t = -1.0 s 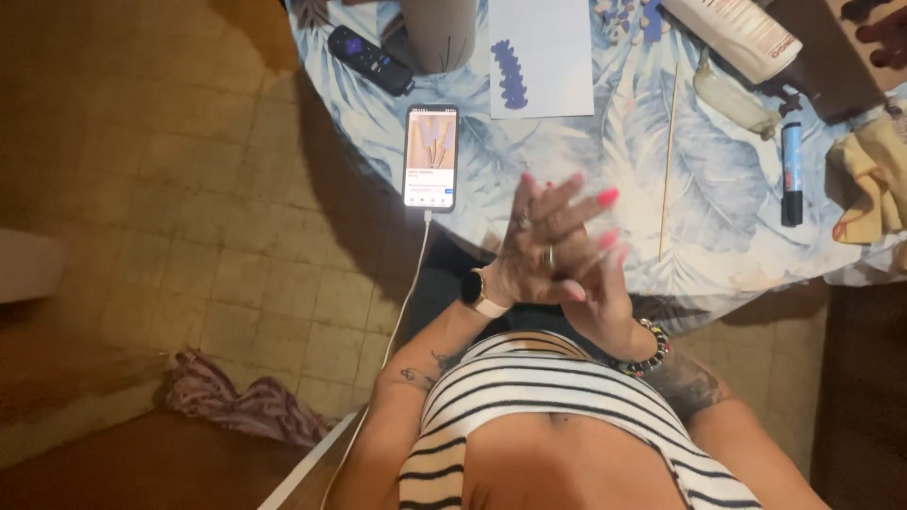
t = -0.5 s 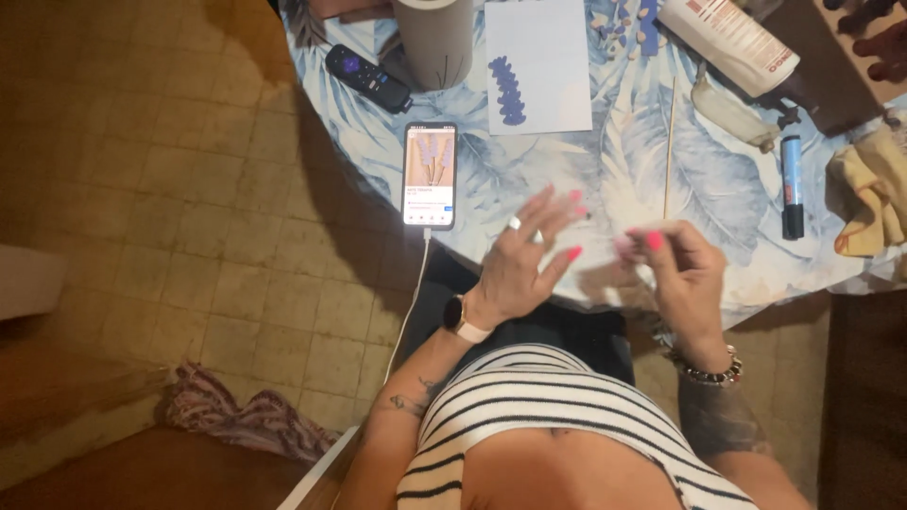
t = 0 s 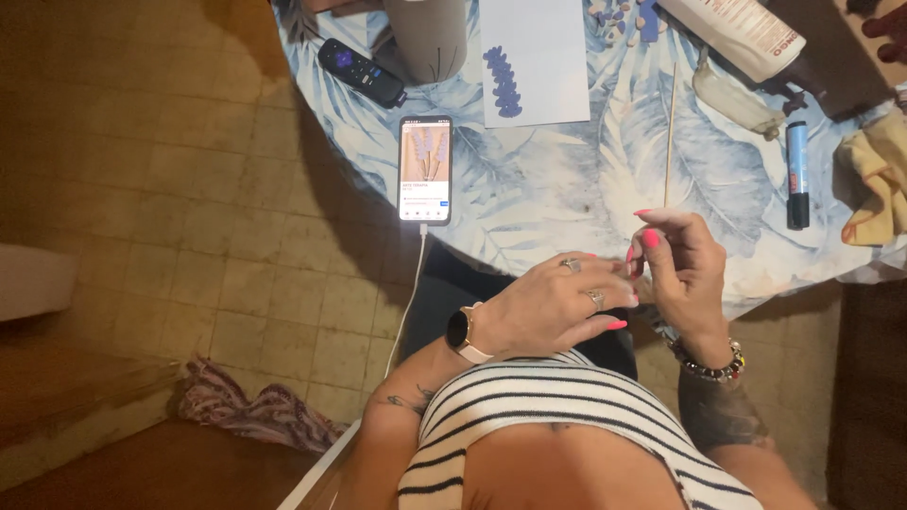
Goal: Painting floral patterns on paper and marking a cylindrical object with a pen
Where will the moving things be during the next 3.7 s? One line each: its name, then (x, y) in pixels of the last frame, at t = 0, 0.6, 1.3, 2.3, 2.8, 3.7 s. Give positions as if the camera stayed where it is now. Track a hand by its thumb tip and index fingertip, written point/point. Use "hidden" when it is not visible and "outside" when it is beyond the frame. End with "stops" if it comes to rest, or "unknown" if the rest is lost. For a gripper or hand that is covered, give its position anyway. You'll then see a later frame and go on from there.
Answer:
left hand: (622, 321)/(633, 298) (637, 313)/(645, 287) (631, 308)/(638, 283) outside outside outside/(569, 504)
right hand: (649, 232)/(644, 215) (658, 249)/(672, 227) (644, 249)/(664, 228) (638, 254)/(637, 237) (624, 259)/(619, 248) (580, 265)/(578, 265)

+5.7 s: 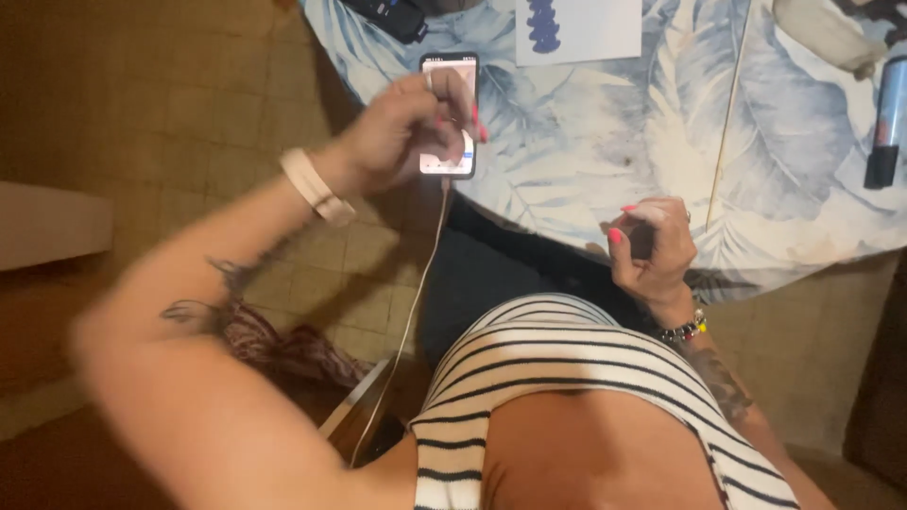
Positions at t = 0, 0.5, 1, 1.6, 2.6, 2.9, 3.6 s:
thin wooden skewer: (728, 113) (745, 94) (768, 111) (805, 139) stops
left hand: (432, 132)/(436, 123) (383, 99)/(397, 87) (455, 160)/(417, 157) (626, 232)/(611, 233) (628, 280)/(613, 280) (636, 292)/(621, 289) (650, 291)/(635, 292)
right hand: (615, 233)/(629, 218) (704, 188)/(723, 177) (782, 180)/(796, 192) (658, 209)/(655, 182) (551, 218)/(530, 215) (561, 237)/(532, 228) (557, 221)/(535, 208)

